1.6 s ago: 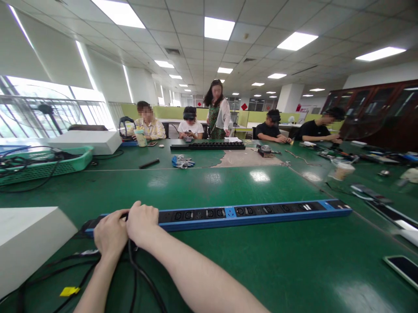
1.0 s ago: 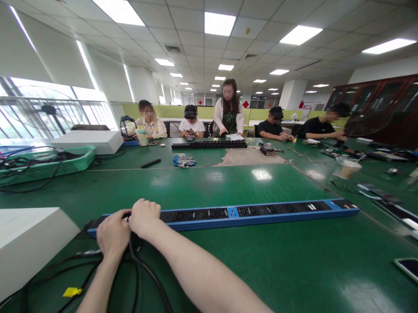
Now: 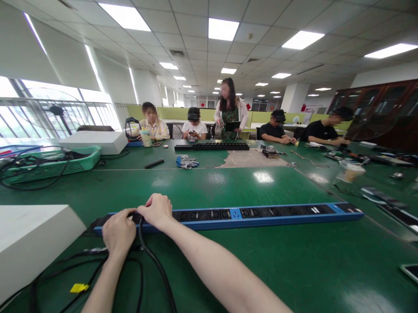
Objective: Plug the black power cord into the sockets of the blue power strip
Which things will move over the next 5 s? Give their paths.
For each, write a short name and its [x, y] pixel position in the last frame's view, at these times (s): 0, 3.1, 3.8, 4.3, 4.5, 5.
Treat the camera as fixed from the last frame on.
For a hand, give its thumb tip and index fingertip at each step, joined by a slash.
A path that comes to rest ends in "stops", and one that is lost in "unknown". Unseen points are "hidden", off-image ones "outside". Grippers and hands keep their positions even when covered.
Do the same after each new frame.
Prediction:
black power cord: [150, 253] [208, 239] [203, 238] [205, 239] stops
left hand: [130, 216]/[137, 210] [148, 211]/[149, 208] [150, 210]/[151, 207] [148, 213]/[150, 208] stops
right hand: [141, 207]/[146, 206] [157, 212]/[162, 214] [157, 215]/[159, 218] [155, 217]/[156, 222] stops

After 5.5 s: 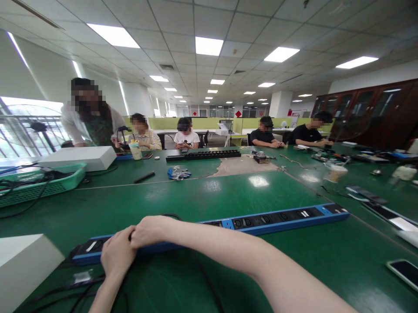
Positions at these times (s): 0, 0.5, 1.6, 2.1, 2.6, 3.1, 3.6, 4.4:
black power cord: [199, 262] [199, 260] [197, 262] [206, 255] stops
left hand: [133, 237]/[138, 229] [134, 238]/[138, 230] [135, 231]/[138, 230] [135, 231]/[141, 229] [136, 232]/[141, 230] [135, 232]/[141, 230] [136, 232]/[141, 230] [163, 231]/[162, 226]
right hand: [139, 239]/[143, 244] [138, 240]/[143, 245] [144, 229]/[146, 231] [161, 225]/[161, 229] [161, 229]/[161, 230] [160, 229]/[161, 230] [159, 232]/[163, 232] [173, 225]/[166, 223]

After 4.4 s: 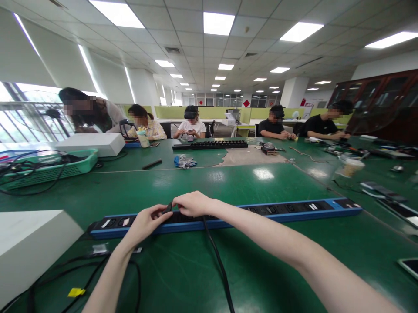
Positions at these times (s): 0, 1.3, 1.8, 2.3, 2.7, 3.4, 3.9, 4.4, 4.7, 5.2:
black power cord: [211, 239] hidden hidden [199, 208] stops
left hand: [171, 214]/[169, 210] [161, 212]/[164, 212] [161, 212]/[164, 213] [161, 214]/[163, 212] [162, 213]/[163, 212] [162, 212]/[164, 213] stops

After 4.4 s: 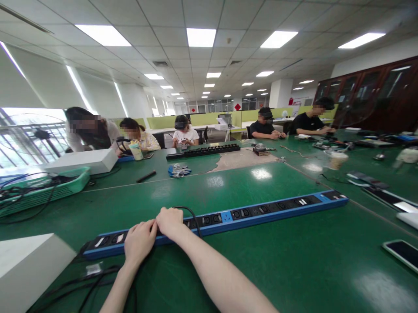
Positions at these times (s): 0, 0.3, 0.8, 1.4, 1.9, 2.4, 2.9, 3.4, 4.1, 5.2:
black power cord: [195, 217] [195, 218] [193, 215] [194, 216] [205, 241] [213, 242] [204, 258] [219, 256] [204, 263] [199, 266]
left hand: [156, 223]/[158, 225] [156, 223]/[158, 224] [157, 222]/[158, 224] [157, 222]/[158, 224] [157, 223]/[159, 224] [202, 226]/[207, 208] [214, 225]/[210, 228] [198, 227]/[200, 242] [178, 221]/[181, 221] [179, 221]/[182, 221]
right hand: [161, 215]/[164, 216] [161, 216]/[164, 218] [160, 215]/[163, 217] [161, 215]/[163, 217] [178, 190]/[172, 197] [198, 203]/[198, 204] [199, 205]/[204, 220] [204, 210]/[210, 216] [195, 214]/[202, 216] [192, 218]/[196, 219]

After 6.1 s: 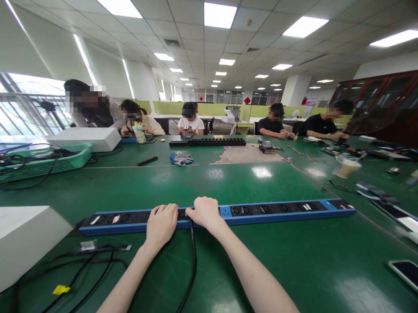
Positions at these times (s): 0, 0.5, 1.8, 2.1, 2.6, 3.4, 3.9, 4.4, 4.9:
black power cord: [202, 254] [210, 251] [235, 262] [236, 263] [235, 259] [235, 262] [235, 257] [235, 255] [238, 249]
left hand: [177, 210]/[180, 210] [177, 211]/[180, 210] [179, 211]/[181, 210] [179, 211]/[181, 210] [179, 211]/[181, 209] [216, 207]/[216, 211] stops

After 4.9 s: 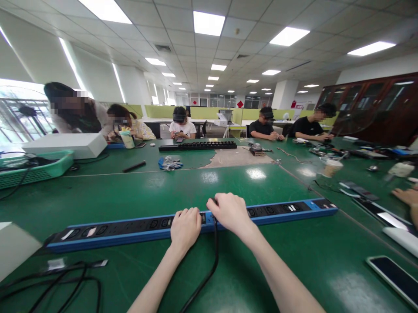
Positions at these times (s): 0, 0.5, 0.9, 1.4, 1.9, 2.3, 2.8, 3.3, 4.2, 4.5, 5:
black power cord: [216, 258] [266, 252] [255, 258] [257, 265] [254, 269] [255, 270] [256, 270] [254, 270] [267, 250] [282, 261] [258, 254]
right hand: [213, 200]/[219, 209] [264, 191]/[269, 200] [249, 204]/[255, 209] [246, 208]/[252, 214] [244, 208]/[249, 215] [242, 209]/[247, 212] [243, 210]/[247, 214] [243, 210]/[248, 215] [273, 191]/[278, 200] [276, 200]/[282, 203] [268, 192]/[265, 192]

